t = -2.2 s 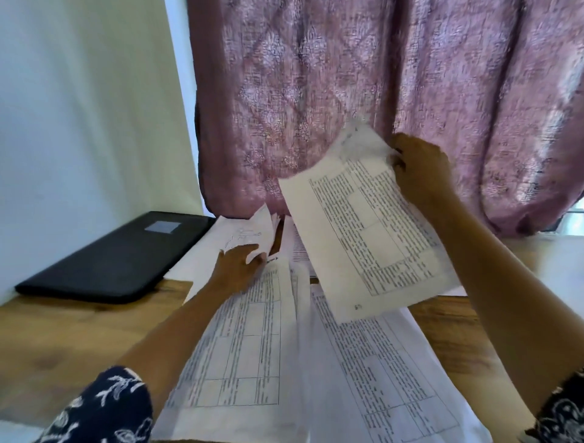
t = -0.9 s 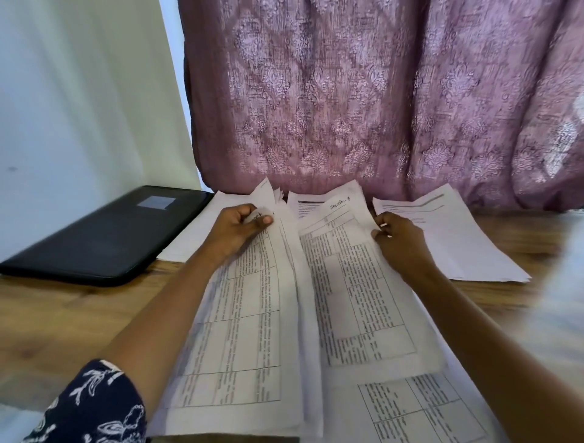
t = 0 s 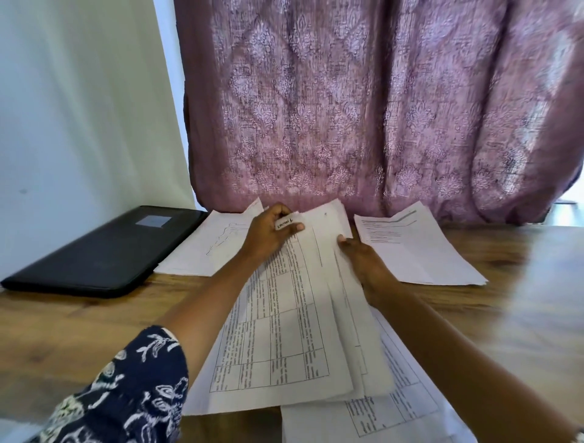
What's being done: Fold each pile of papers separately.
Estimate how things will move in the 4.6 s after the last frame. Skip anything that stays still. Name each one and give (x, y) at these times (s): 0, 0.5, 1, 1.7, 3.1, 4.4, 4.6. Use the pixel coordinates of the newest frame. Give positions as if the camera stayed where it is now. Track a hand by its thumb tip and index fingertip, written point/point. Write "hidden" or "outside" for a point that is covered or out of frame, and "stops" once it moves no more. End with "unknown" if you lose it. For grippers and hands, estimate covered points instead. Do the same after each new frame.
stack of papers printed with tables: (278, 315) (313, 298) (262, 229) (169, 272) (180, 331) (190, 310) (215, 309)
sheet printed with a table: (383, 406) (383, 406) (383, 406) (383, 406) (348, 372) (350, 395) (314, 408)
left hand: (305, 225)/(294, 220) (266, 208)/(237, 193) (224, 190)/(217, 177) (134, 240)/(129, 215) (318, 277)/(311, 252) (186, 394)/(202, 335) (197, 384)/(208, 338)
right hand: (337, 235)/(331, 240) (352, 260)/(355, 246) (305, 205)/(316, 182) (237, 226)/(236, 215) (347, 301)/(339, 289) (370, 287)/(370, 279) (348, 295)/(345, 289)

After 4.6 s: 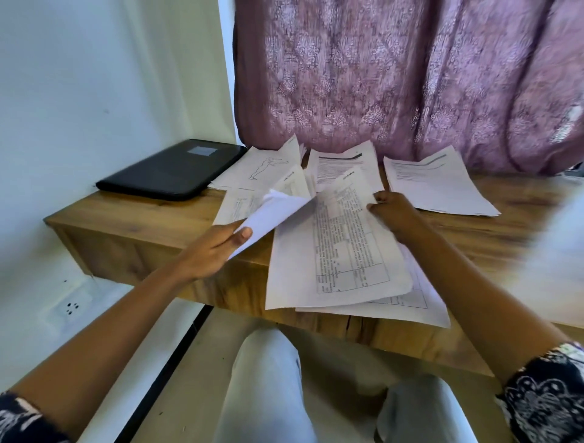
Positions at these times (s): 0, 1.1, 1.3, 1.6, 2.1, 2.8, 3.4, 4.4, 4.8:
stack of papers printed with tables: (260, 208) (354, 250) (356, 249) (363, 214) (411, 106) (407, 140) (368, 219) (365, 267) (366, 251)
left hand: (258, 225)/(258, 219) (326, 242)/(315, 219) (327, 242)/(314, 219) (329, 204)/(307, 182) (391, 119)/(384, 106) (371, 175)/(368, 163) (347, 226)/(345, 214) (371, 210)/(373, 197) (379, 194)/(380, 183)
right hand: (369, 207)/(367, 204) (386, 237)/(399, 213) (391, 225)/(410, 218) (406, 217)/(409, 207) (446, 121)/(446, 125) (427, 172)/(433, 174) (418, 201)/(419, 203) (393, 216)/(393, 197) (397, 205)/(402, 172)

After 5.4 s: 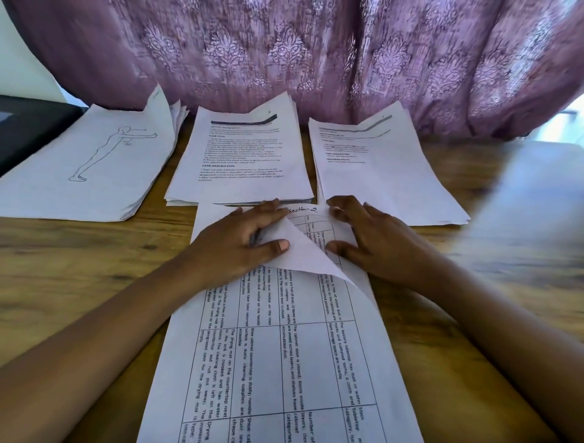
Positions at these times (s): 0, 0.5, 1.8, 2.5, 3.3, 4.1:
left hand: (290, 241)/(293, 204) (260, 186)/(286, 177) (295, 242)/(292, 205) (275, 193)/(285, 180) (283, 207)/(291, 196) (273, 189)/(290, 183)
right hand: (322, 244)/(325, 199) (306, 268)/(300, 221) (323, 243)/(326, 201) (304, 278)/(298, 250) (311, 246)/(313, 191) (296, 276)/(285, 213)

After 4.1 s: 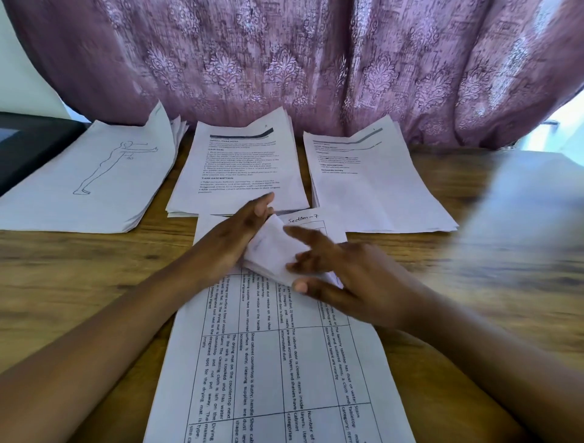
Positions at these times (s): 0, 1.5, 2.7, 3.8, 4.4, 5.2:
stack of papers printed with tables: (276, 329) (294, 275) (375, 153) (437, 197) (483, 182) (483, 182)
left hand: (269, 201)/(286, 195) (220, 171)/(197, 146) (383, 148)/(393, 117) (486, 179)/(467, 172) (398, 195)/(395, 175) (87, 187)/(82, 167)
right hand: (292, 283)/(281, 223) (349, 211)/(340, 212) (556, 175)/(534, 181) (562, 198)/(567, 192) (480, 200)/(487, 178) (161, 151)/(183, 121)

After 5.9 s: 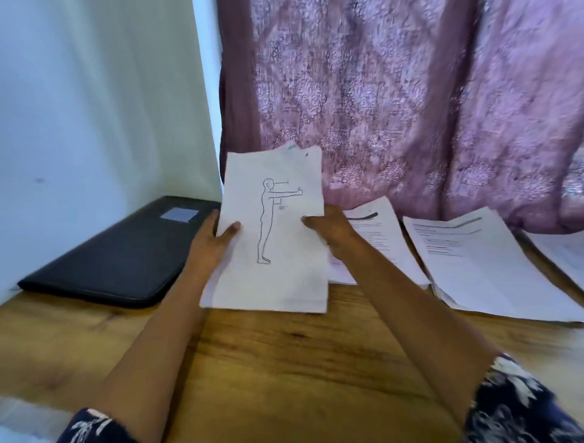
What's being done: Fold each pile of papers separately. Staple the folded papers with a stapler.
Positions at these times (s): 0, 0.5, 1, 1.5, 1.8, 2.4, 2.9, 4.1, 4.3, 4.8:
stack of papers with human figure drawing: (271, 230) (348, 227) (338, 218) (386, 236) (405, 217) (416, 254) (477, 264) (546, 277) (539, 276) (443, 246)
left hand: (239, 222)/(227, 211) (387, 276)/(364, 305) (378, 268)/(378, 260) (376, 203)/(377, 215) (423, 252)/(421, 250) (432, 319)/(416, 303) (464, 339)/(455, 329) outside outside (524, 290)/(522, 282)
right hand: (302, 222)/(302, 213) (441, 273)/(441, 248) (502, 294)/(499, 285) (567, 295)/(579, 282) outside outside outside outside outside outside

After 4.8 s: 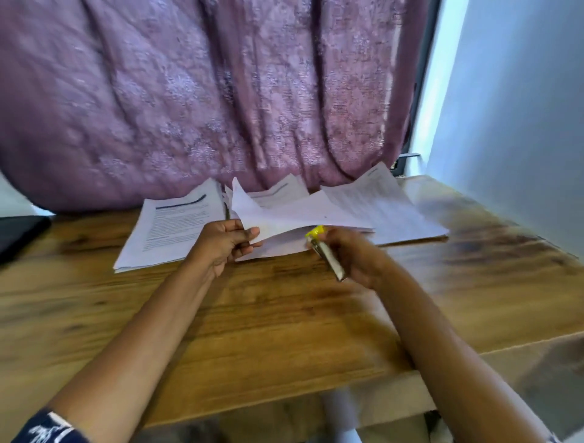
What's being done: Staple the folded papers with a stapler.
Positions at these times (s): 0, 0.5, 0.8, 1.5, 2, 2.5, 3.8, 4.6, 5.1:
stack of papers with human figure drawing: (292, 212) (224, 229) (220, 231) (219, 231) (224, 230) (163, 247) (50, 252) (45, 256) (45, 256)
yellow and metal stapler: (327, 254) (217, 279) (215, 280) (229, 273) (265, 290) (307, 293) (307, 293) hidden hidden
left hand: (260, 231)/(259, 226) (190, 255)/(184, 251) (193, 257)/(189, 253) (196, 259)/(192, 254) (186, 248)/(186, 244) (91, 216)/(94, 202) (58, 253)/(46, 236) (163, 240)/(159, 225) (164, 241)/(159, 225)
right hand: (317, 237)/(310, 241) (204, 258)/(204, 264) (199, 258)/(198, 260) (203, 251)/(205, 260) (220, 282)/(237, 279) (185, 211)/(204, 182) (119, 208)/(130, 190) (208, 190)/(225, 178) (198, 187)/(214, 189)

